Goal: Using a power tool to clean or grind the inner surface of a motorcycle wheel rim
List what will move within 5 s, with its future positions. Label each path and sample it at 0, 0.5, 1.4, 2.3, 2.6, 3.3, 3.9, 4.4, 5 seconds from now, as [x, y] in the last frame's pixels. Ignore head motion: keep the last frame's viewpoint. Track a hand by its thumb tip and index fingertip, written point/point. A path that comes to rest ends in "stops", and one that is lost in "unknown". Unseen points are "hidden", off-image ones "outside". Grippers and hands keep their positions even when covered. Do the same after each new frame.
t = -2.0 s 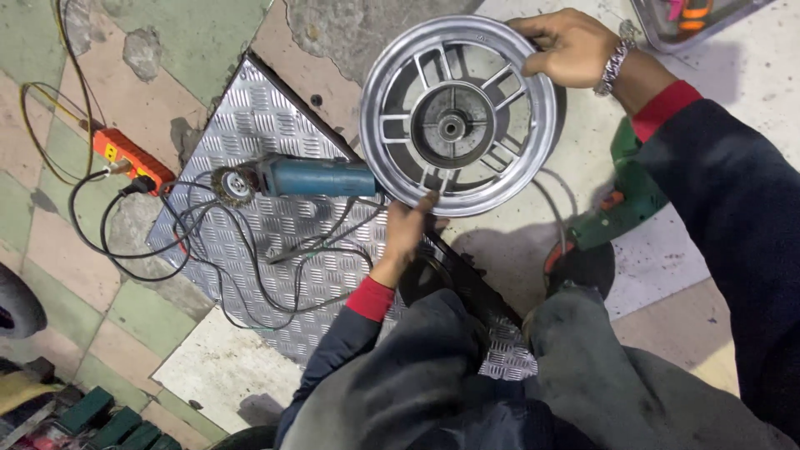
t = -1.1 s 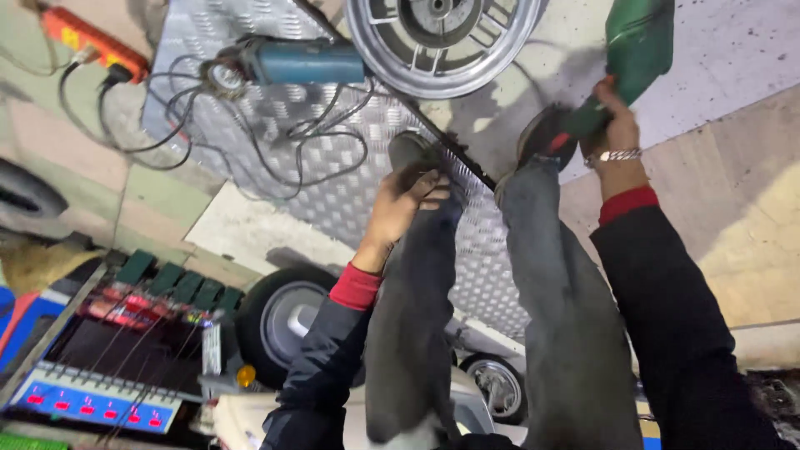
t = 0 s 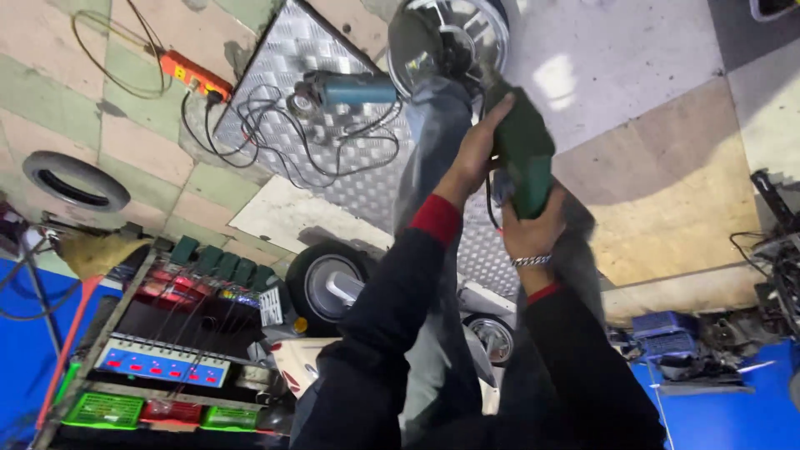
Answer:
green corded electric drill: [522, 144] [470, 73] [461, 50] [450, 50] [448, 39] [469, 57] [482, 103] [479, 82] [486, 73]
left hand: [519, 88]/[512, 113] [474, 36]/[473, 52] [451, 24]/[457, 22] [441, 21]/[448, 25] [442, 4]/[457, 15] [464, 22]/[471, 32] [484, 72]/[481, 79] [482, 45]/[489, 55] [483, 41]/[492, 53]
right hand: [506, 198]/[542, 179] [446, 107]/[489, 67] [454, 92]/[485, 36] [445, 85]/[474, 29] [442, 82]/[472, 19] [461, 101]/[492, 45] [466, 133]/[503, 92] [466, 127]/[503, 78] [480, 116]/[508, 66]

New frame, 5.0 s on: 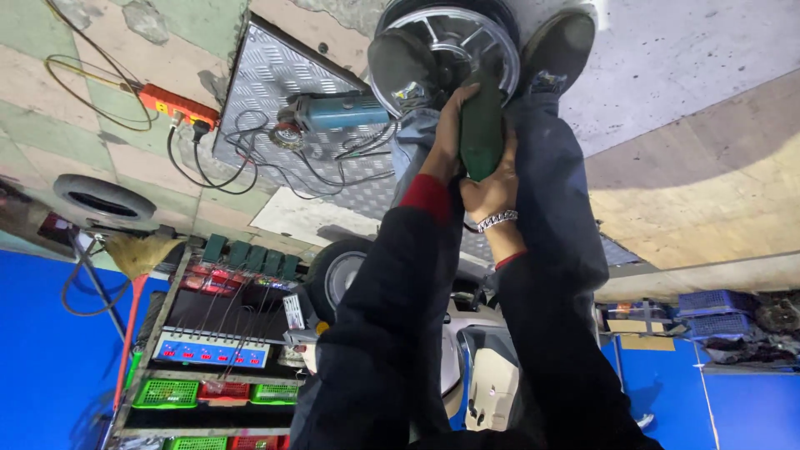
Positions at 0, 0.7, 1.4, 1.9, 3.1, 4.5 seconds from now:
green corded electric drill: [481, 125] [499, 122] [491, 132] [490, 127] [494, 121] [487, 123]
left hand: [476, 87]/[489, 97] [488, 83]/[503, 79] [479, 95]/[490, 90] [481, 84]/[486, 88] [487, 76]/[493, 66] [474, 87]/[482, 79]
right hand: [475, 180]/[508, 120] [493, 178]/[525, 112] [483, 181]/[517, 126] [472, 184]/[508, 121] [478, 174]/[518, 116] [476, 176]/[510, 121]

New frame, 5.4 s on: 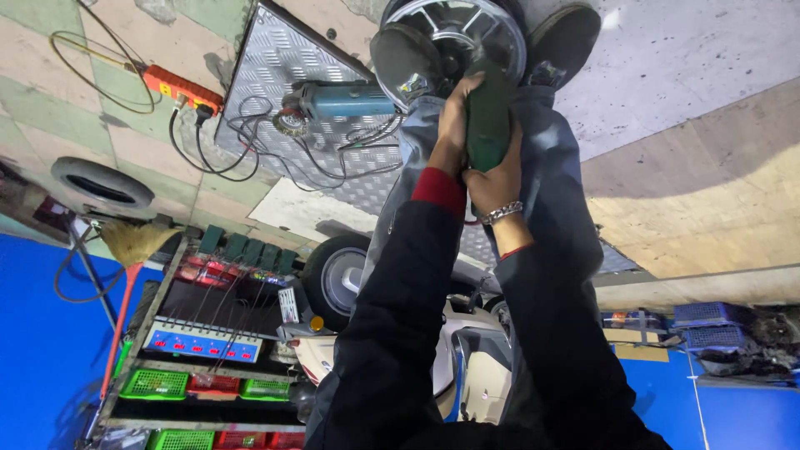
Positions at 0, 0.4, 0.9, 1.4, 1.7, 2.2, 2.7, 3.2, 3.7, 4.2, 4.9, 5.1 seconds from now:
green corded electric drill: [488, 117] [489, 113] [506, 144] [503, 138] [498, 135] [503, 137] [495, 140] [493, 139] [492, 140] [496, 136] [498, 129] [498, 127]
left hand: [477, 79]/[483, 71] [480, 75]/[486, 75] [512, 103]/[508, 102] [512, 98]/[507, 107] [503, 94]/[497, 96] [514, 94]/[505, 102] [495, 102]/[500, 108] [492, 106]/[503, 109] [491, 100]/[499, 111] [485, 113]/[496, 94] [483, 104]/[496, 79] [482, 102]/[497, 81]
right hand: [474, 171]/[514, 115] [480, 165]/[513, 109] [487, 192]/[530, 145] [480, 183]/[522, 141] [471, 187]/[516, 146] [473, 180]/[522, 142] [477, 186]/[517, 141] [479, 189]/[519, 141] [477, 189]/[517, 141] [470, 185]/[506, 139] [470, 183]/[510, 130] [470, 181]/[507, 131]

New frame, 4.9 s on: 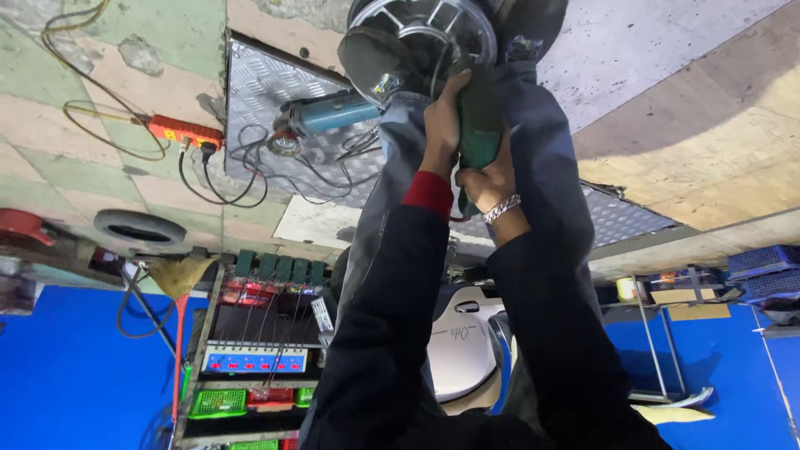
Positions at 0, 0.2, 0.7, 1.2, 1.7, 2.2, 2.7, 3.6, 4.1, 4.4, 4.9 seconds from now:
green corded electric drill: [480, 120] [478, 118] [478, 116] [476, 122] [461, 115] [453, 108] [464, 99] [460, 113] [465, 115] [474, 125] [482, 126]
left hand: [461, 98]/[470, 71] [460, 97]/[470, 73] [462, 98]/[468, 72] [456, 102]/[466, 76] [438, 82]/[452, 71] [432, 73]/[446, 71] [442, 64]/[459, 57] [443, 86]/[452, 72] [455, 85]/[464, 81] [463, 86]/[481, 87] [469, 90]/[476, 83]
right hand: [460, 179]/[490, 119] [459, 177]/[488, 122] [458, 176]/[489, 116] [458, 181]/[487, 122] [457, 177]/[478, 113] [453, 165]/[473, 99] [464, 153]/[488, 89] [447, 169]/[481, 106] [454, 172]/[483, 107] [464, 178]/[490, 124] [472, 177]/[499, 129]

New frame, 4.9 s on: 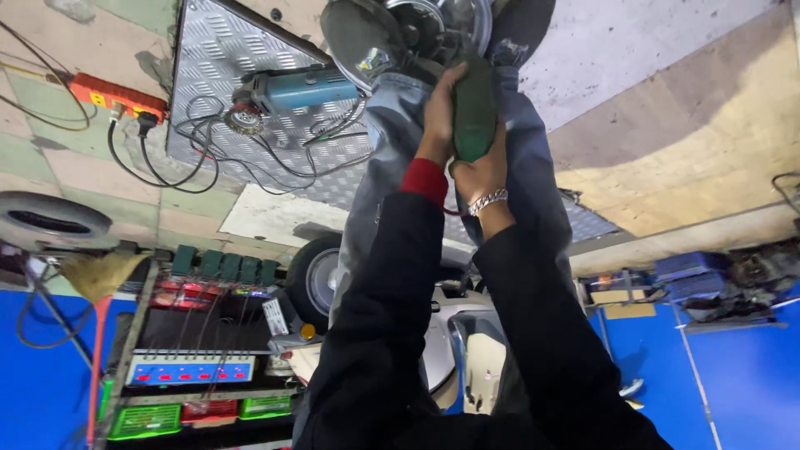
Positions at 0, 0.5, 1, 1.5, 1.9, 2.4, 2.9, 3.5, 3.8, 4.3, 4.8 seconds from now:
green corded electric drill: [474, 109] [486, 97] [478, 99] [483, 116] [475, 117] [485, 116] [536, 157] [567, 223] [529, 181] [500, 158] [504, 157]
left hand: [463, 68]/[468, 63] [469, 59]/[471, 44] [459, 77]/[463, 46] [467, 74]/[460, 80] [463, 72]/[464, 77] [464, 99]/[469, 76] [428, 121]/[429, 84] [388, 242]/[393, 216] [433, 225]/[425, 213] [391, 71]/[378, 55] [337, 62]/[311, 51]
right hand: [462, 161]/[490, 113] [463, 156]/[473, 110] [457, 159]/[475, 116] [470, 165]/[504, 115] [470, 168]/[497, 120] [477, 170]/[500, 120] [511, 219]/[507, 190] [532, 260]/[532, 251] [513, 230]/[517, 206] [485, 204]/[497, 165] [490, 209]/[501, 175]

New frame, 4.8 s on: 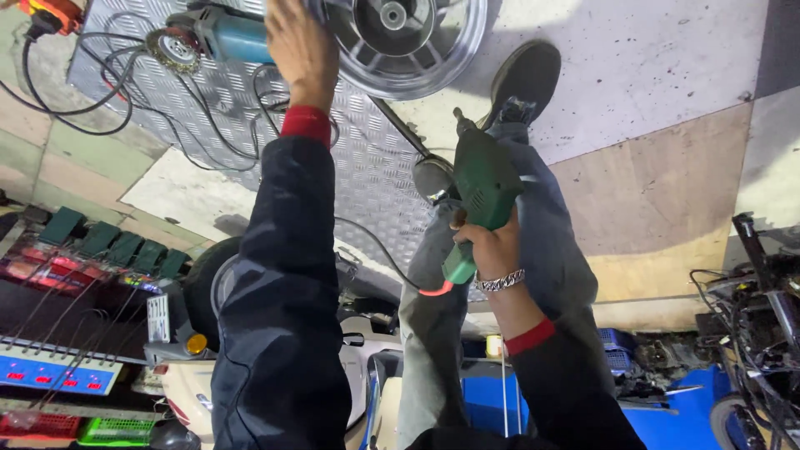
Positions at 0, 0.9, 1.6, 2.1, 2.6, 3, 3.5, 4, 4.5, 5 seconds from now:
silver spoked wheel rim: [394, 20] [404, 50] [421, 31] stops
green corded electric drill: [484, 179] [500, 157] [528, 114] [469, 103] [449, 87] [457, 91] [446, 70] [431, 71] [441, 68] [457, 94]
left hand: [314, 21]/outside [379, 59]/[314, 12] [490, 56]/[473, 97] [475, 23]/[454, 62] [455, 47]/[465, 67] [460, 55]/[469, 67] [441, 21]/[458, 43] [423, 25]/[440, 39] [433, 17]/[448, 32] [455, 51]/[468, 61]
right hand: [456, 235]/[475, 199] [468, 210]/[481, 185] [489, 174]/[490, 176] [445, 174]/[479, 123] [431, 144]/[481, 82] [434, 144]/[487, 88] [430, 146]/[470, 88] [425, 143]/[471, 60] [429, 136]/[474, 63] [445, 166]/[491, 96]

